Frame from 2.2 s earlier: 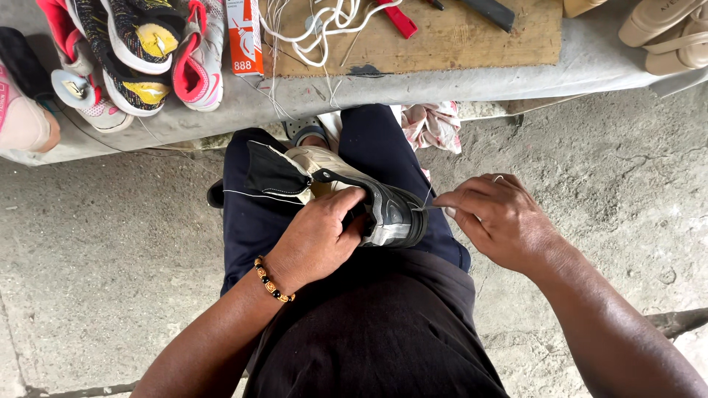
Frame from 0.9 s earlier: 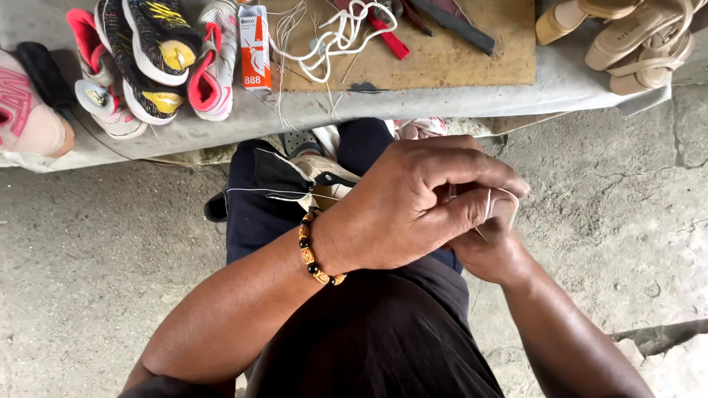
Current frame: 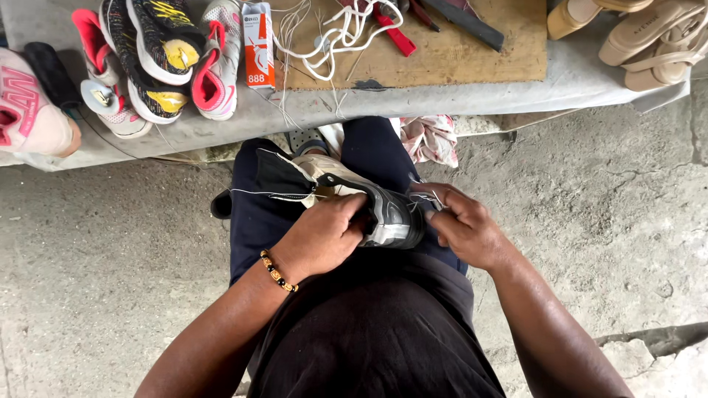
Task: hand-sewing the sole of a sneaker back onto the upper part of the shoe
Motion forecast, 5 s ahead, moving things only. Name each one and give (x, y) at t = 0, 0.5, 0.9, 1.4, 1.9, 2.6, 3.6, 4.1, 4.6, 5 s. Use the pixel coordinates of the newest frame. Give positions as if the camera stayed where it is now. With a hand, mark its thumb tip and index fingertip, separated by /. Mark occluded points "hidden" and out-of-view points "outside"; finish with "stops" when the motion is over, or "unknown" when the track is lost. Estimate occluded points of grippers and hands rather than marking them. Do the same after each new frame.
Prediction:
dark-handled stitching awl: (434, 201) (506, 212) (432, 208) (447, 221) (434, 194) (463, 237) (436, 222) (419, 221) (435, 215) (456, 215)
white stitching thread: (423, 198) (447, 206) (425, 206) (430, 215) (349, 193) (432, 211) (424, 228) (424, 228) (424, 228) (346, 212)
left hand: (362, 223)/(362, 220) (367, 222)/(365, 220) (356, 225)/(346, 231) (362, 227)/(360, 225) (327, 195)/(307, 207) (393, 212)/(399, 213) (392, 228)/(392, 232) (392, 225)/(385, 231) (384, 218)/(375, 199) (314, 221)/(314, 187)
right hand: (431, 213)/(420, 186) (491, 211)/(492, 210) (435, 215)/(423, 196) (415, 241)/(439, 215) (404, 206)/(434, 195) (450, 237)/(440, 210) (455, 237)/(434, 219) (442, 230)/(424, 221) (438, 217)/(425, 205) (448, 215)/(448, 198)

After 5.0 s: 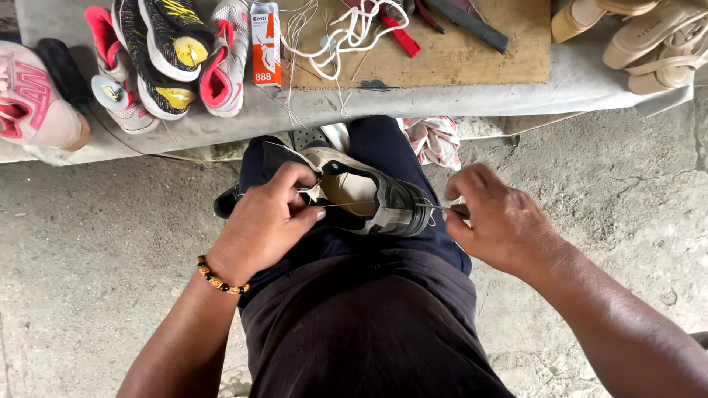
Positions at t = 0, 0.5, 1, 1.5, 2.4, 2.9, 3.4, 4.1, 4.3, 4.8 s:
black and white sneaker: (356, 190) (359, 194) (357, 191) (359, 183) (362, 190) (369, 184) (369, 181) (409, 185) (338, 169) (338, 169)
dark-handled stitching awl: (457, 210) (433, 213) (434, 210) (490, 208) (446, 194) (451, 205) (504, 242) (583, 227) (580, 251) (582, 240)
white stitching thread: (348, 203) (365, 207) (426, 208) (463, 192) (432, 189) (436, 198) (464, 198) (521, 187) (569, 224) (567, 193)
left hand: (316, 214)/(317, 180) (353, 207)/(362, 203) (381, 213)/(395, 209) (385, 191)/(393, 181) (293, 177)/(296, 162) (352, 196)/(364, 184) (374, 203)/(377, 195) (408, 190)/(419, 169) (468, 181)/(465, 185) (550, 185)/(560, 171)
right hand: (449, 210)/(449, 194) (433, 212)/(430, 209) (422, 219)/(449, 213) (489, 197)/(485, 217) (455, 199)/(445, 196) (459, 208)/(448, 205) (502, 213)/(481, 215) (564, 246)/(565, 199) (543, 265)/(559, 214) (468, 201)/(475, 216)

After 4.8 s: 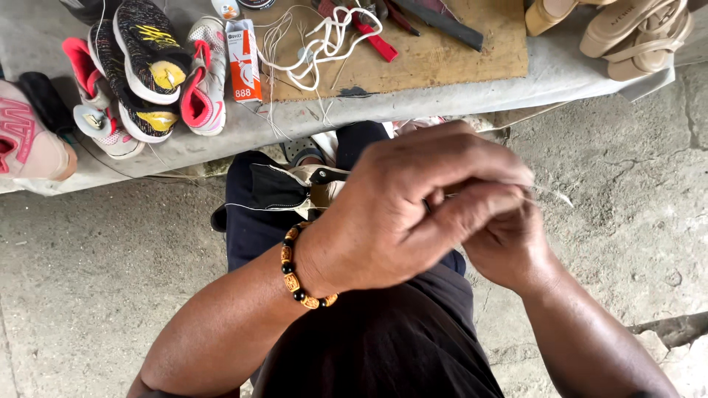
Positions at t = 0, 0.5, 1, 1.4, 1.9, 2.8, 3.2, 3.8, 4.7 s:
black and white sneaker: (315, 186) (315, 186) (315, 186) (347, 203) (344, 204) (348, 195) (351, 195) (349, 199) (341, 221)
dark-handled stitching awl: (557, 239) (558, 227) (574, 221) (608, 226) (468, 214) (457, 219) (432, 211) (429, 205) (429, 247)
white stitching thread: (537, 193) (518, 234) (494, 180) (511, 198) (410, 206) (419, 193) (416, 205) (351, 206) (435, 234)
left hand: (508, 192)/(518, 178) (463, 187)/(456, 188) (430, 171)/(436, 154) (392, 253)/(365, 217) (382, 252)/(369, 231) (386, 238)/(368, 211) (395, 246)/(363, 218) (317, 207)/(291, 228) (374, 288)/(361, 287)
right hand: (449, 203)/(457, 218) (501, 218)/(510, 172) (529, 223)/(523, 202) (686, 253)/(652, 177) (448, 211)/(437, 182) (448, 193)/(427, 190) (398, 227)/(430, 207) (396, 224)/(424, 216) (410, 256)/(407, 238)

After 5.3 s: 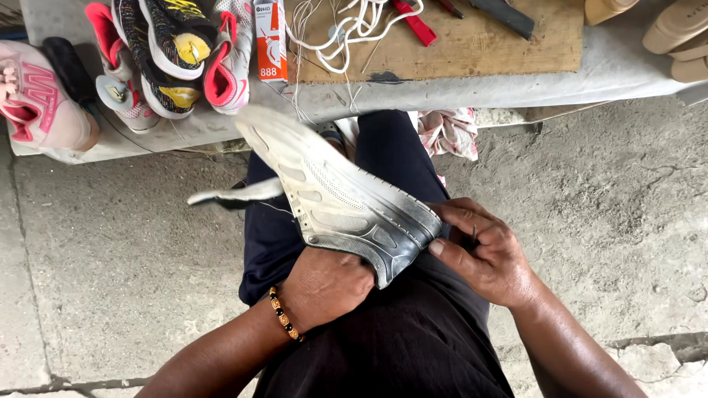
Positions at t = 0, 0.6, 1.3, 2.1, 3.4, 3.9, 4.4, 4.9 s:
black and white sneaker: (348, 205) (345, 201) (401, 176) (371, 189) (362, 185) (358, 182) (362, 175) (362, 175)
dark-handled stitching awl: (465, 238) (451, 220) (473, 220) (469, 230) (440, 211) (432, 199) (440, 176) (439, 181)
white stitching thread: (473, 232) (484, 203) (496, 170) (433, 192) (433, 192) (433, 192) (356, 174) (433, 172)
left hand: (376, 259)/(389, 238) (398, 256)/(376, 254) (421, 168)/(402, 168) (426, 206)/(408, 218) (401, 214)/(384, 230) (405, 198)/(401, 210) (334, 175)/(342, 176) (388, 190)/(394, 194)
right hand: (432, 244)/(426, 212) (442, 223)/(430, 194) (471, 172)/(466, 138) (465, 234)/(454, 203) (468, 227)/(436, 209) (451, 205)/(427, 193) (456, 178)/(449, 175) (437, 187)/(449, 179)

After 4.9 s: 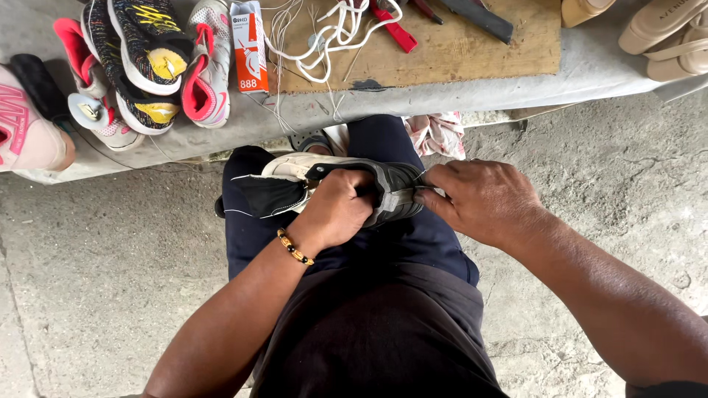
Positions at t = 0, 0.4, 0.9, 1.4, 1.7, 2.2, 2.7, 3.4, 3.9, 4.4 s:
black and white sneaker: (348, 186) (348, 186) (355, 187) (353, 188) (356, 186) (360, 185) (359, 184) (360, 182) (361, 182) (330, 180)
dark-handled stitching awl: (426, 189) (455, 177) (450, 187) (447, 179) (453, 182) (461, 193) (461, 194) (461, 195) (463, 194) (546, 228)
white stitching thread: (420, 177) (426, 174) (442, 170) (427, 177) (427, 178) (429, 185) (428, 184) (428, 184) (429, 184) (516, 190)
left hand: (376, 198)/(382, 203) (379, 191)/(385, 185) (324, 187)/(336, 172) (312, 181)/(315, 156) (346, 197)/(355, 173) (357, 195)/(368, 174) (359, 194)/(370, 174) (366, 193)/(378, 178) (367, 194)/(379, 177) (438, 198)/(443, 174)
right hand: (424, 195)/(435, 186) (421, 204)/(454, 195) (418, 191)/(439, 191) (452, 179)/(443, 176) (449, 179)/(435, 172) (454, 189)/(440, 183) (456, 188)/(442, 184) (456, 192)/(443, 185) (458, 192)/(444, 187) (560, 222)/(546, 194)

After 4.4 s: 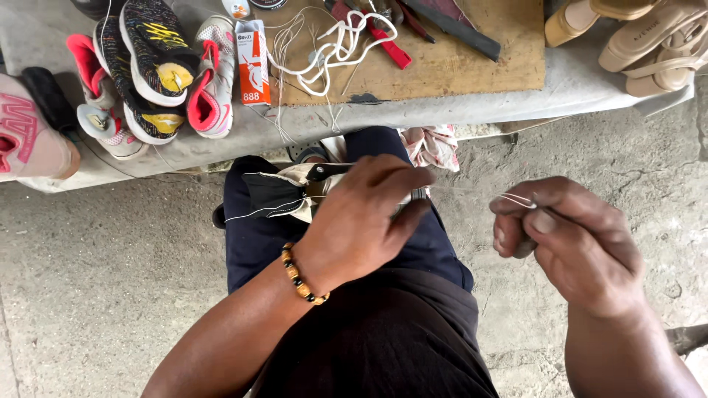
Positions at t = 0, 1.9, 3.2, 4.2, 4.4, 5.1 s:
black and white sneaker: (326, 186) (352, 189) (355, 194) (357, 191) stops
dark-handled stitching awl: (529, 230) (683, 230) (447, 196) (456, 232) (462, 239) (441, 218)
white stitching thread: (503, 197) (526, 182) (429, 190) (411, 197) stops
left hand: (428, 202)/(432, 180) (367, 205)/(371, 186) (369, 199)/(356, 200) (395, 208)/(375, 219) (393, 203)/(378, 215) (408, 202)/(388, 217)
right hand: (542, 224)/(527, 198) outside/(667, 211) (408, 204)/(440, 183) (459, 231)/(439, 220) (449, 239)/(438, 207) (464, 227)/(439, 207)

